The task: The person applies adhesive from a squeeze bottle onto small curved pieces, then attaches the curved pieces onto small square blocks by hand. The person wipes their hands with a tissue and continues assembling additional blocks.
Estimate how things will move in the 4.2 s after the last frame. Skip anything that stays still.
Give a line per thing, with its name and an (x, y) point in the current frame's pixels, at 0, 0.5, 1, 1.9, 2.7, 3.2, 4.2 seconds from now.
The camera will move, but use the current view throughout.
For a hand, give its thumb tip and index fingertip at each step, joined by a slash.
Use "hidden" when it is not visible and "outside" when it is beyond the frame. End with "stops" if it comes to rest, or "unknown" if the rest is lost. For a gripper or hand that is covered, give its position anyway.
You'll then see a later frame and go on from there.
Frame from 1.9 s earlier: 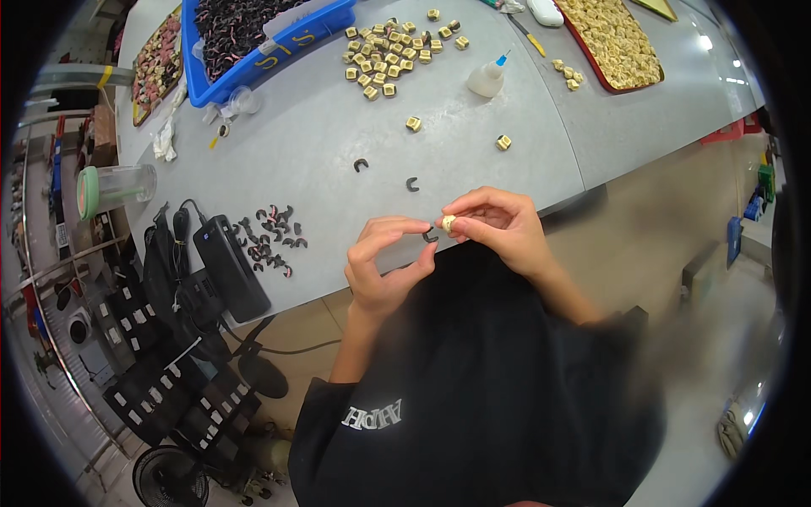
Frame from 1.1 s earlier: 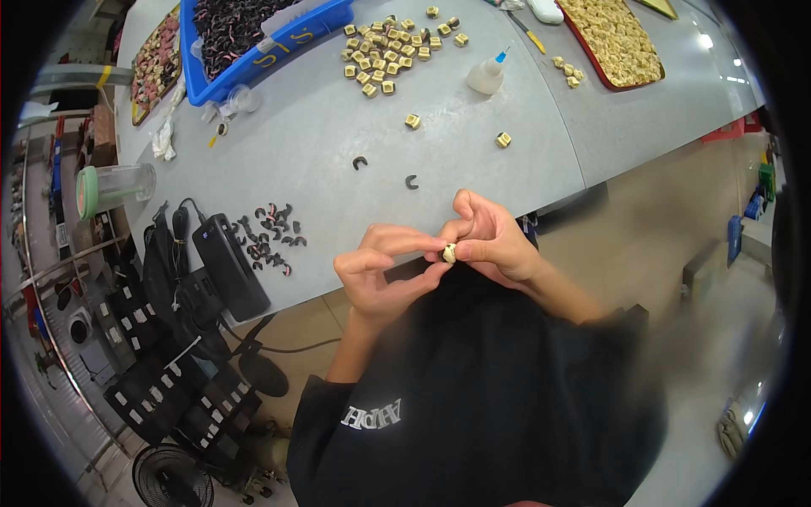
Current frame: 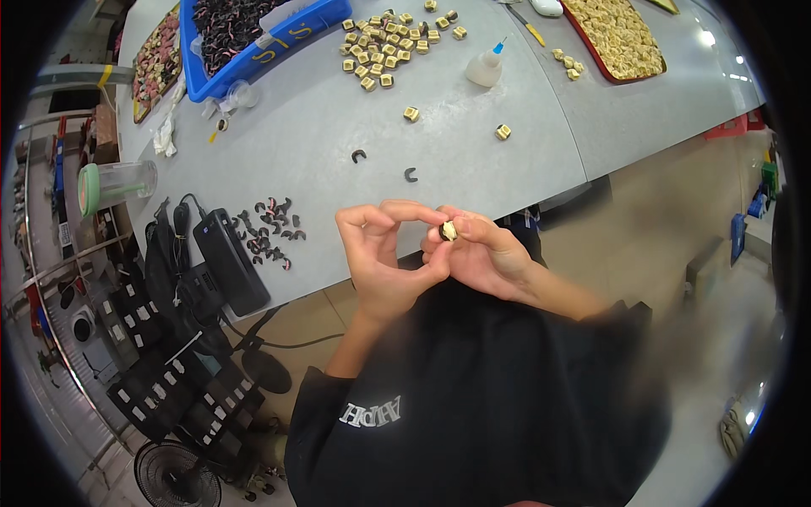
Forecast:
cream square block: (450, 231) (443, 230) (440, 224) (552, 126) (552, 113) stops
cream square block: hidden hidden hidden hidden (586, 86) (449, 177) (422, 205)
black curved piece: (409, 174) (409, 174) (409, 174) (409, 174) (412, 182) (413, 192) (414, 207)
left hand: (447, 242)/(390, 224) (439, 238)/(392, 224) (441, 234)/(389, 222) (407, 187)/(401, 165) (415, 192)/(388, 165) (419, 200)/(386, 176) (421, 214)/(372, 201)
right hand: (462, 222)/(448, 224) (456, 220)/(431, 224) (457, 213)/(433, 223) (548, 133)/(567, 128) (586, 95)/(591, 80) (457, 181)/(451, 164) (430, 200)/(446, 184)

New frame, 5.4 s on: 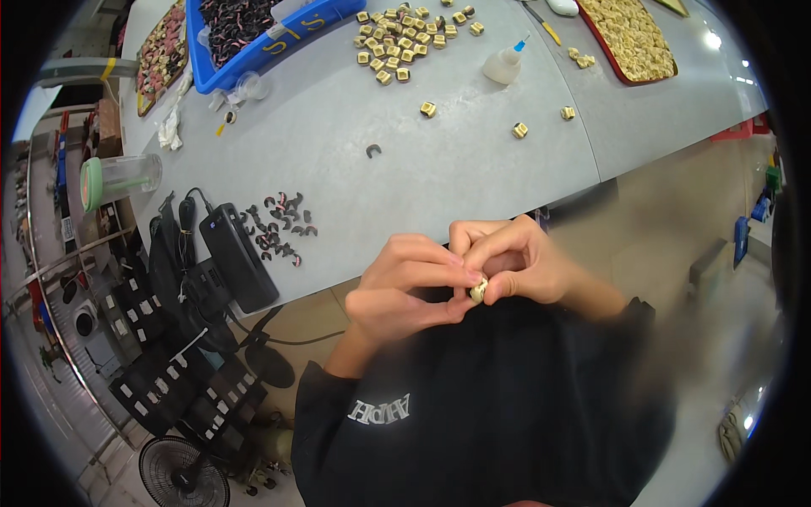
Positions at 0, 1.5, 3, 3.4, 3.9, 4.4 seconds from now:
cream square block: (478, 290) (461, 299) (553, 131) stops
cream square block: hidden hidden (581, 60) (580, 90) (488, 172) (465, 202)
black curved piece: (373, 150) (373, 150) (379, 158) (409, 179) (447, 194) (455, 204)
left hand: (475, 291)/(440, 283) (485, 309)/(430, 281) (381, 172)/(379, 148) (411, 188)/(376, 150) (446, 202)/(418, 168) (458, 212)/(440, 186)
right hand: (483, 301)/(461, 288) (472, 299)/(456, 304) (582, 66)/(586, 54) (579, 102)/(583, 92) (495, 181)/(498, 166) (478, 205)/(469, 190)

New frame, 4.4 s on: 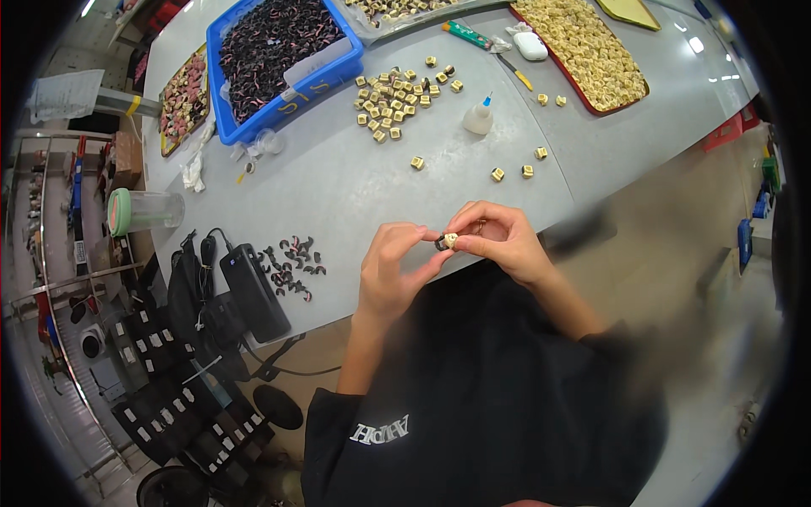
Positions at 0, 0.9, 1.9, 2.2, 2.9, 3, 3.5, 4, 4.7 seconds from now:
cream square block: (450, 241) (468, 279) (467, 300) (473, 283) (561, 146) (560, 146) (553, 151) stops
black curved piece: (440, 242) (463, 278) (462, 296) (465, 284) hidden hidden hidden hidden hidden
left hand: (445, 250)/(424, 227) (472, 288)/(447, 270) (473, 302)/(431, 290) (471, 286)/(434, 279) (126, 226)/(115, 231) (114, 206)/(108, 221) (128, 189)/(122, 204) (132, 188)/(127, 203) (128, 184)/(116, 200)
right hand: (461, 242)/(452, 230) (475, 283)/(476, 241) (474, 304)/(473, 258) (478, 286)/(479, 250) (564, 155)/(570, 149) (561, 155)/(567, 149) (554, 158)/(562, 152) stops

